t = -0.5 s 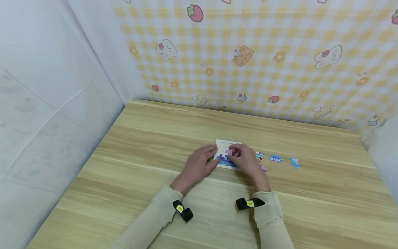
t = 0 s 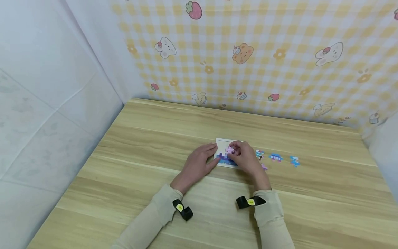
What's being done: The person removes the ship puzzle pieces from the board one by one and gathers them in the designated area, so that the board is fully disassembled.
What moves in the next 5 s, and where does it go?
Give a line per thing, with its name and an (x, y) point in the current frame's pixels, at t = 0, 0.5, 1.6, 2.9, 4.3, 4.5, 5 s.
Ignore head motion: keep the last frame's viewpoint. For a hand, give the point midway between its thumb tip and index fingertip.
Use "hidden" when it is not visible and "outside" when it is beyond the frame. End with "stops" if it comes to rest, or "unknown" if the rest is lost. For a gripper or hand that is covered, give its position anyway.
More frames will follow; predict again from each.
pink pig puzzle piece: (230, 150) (230, 149) (230, 150) (270, 162) (279, 171) stops
right hand: (227, 151) (227, 150) (229, 148) (271, 159) (281, 169) stops

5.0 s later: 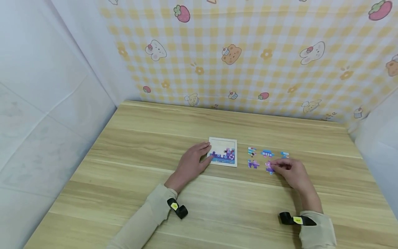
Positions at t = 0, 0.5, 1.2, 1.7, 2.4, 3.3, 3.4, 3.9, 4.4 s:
right hand: (271, 166) (274, 163) (250, 153) (228, 149) (225, 153) (228, 150) stops

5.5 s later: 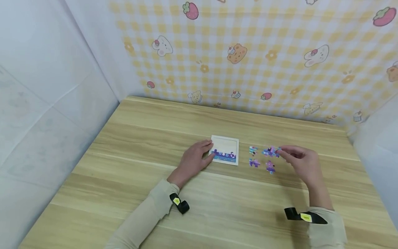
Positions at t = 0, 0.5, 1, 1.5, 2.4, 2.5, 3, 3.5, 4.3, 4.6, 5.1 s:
purple and pink puzzle piece: (274, 151) (287, 163) (288, 170) stops
right hand: (278, 151) (291, 164) (292, 170) (291, 169) (291, 168) (292, 168) (291, 160) (243, 144) (215, 150) (213, 153) (212, 153)

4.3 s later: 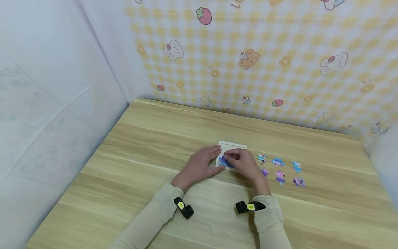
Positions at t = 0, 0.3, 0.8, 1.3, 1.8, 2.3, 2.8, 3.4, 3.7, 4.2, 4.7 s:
blue and purple corner puzzle piece: (223, 160) (222, 161) (221, 160) (222, 160) (222, 159) (223, 159) (223, 158) (228, 156) (237, 159) (262, 179) (263, 188)
right hand: (223, 156) (221, 159) (220, 159) (221, 160) (221, 159) (222, 157) (223, 157) (228, 153) (239, 156) (264, 179) (264, 186)

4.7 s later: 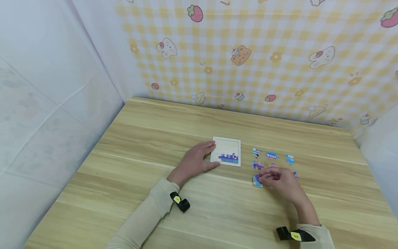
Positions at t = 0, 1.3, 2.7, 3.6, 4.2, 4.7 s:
right hand: (258, 179) (258, 179) (232, 155) (221, 157) stops

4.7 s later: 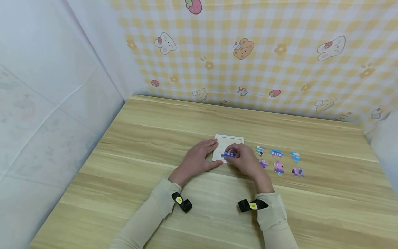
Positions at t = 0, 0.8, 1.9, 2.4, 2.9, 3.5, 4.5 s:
puzzle piece with ship portholes: (228, 156) (228, 156) (244, 153) (280, 170) (282, 185) stops
right hand: (224, 156) (227, 155) (247, 150) (283, 170) (285, 183) stops

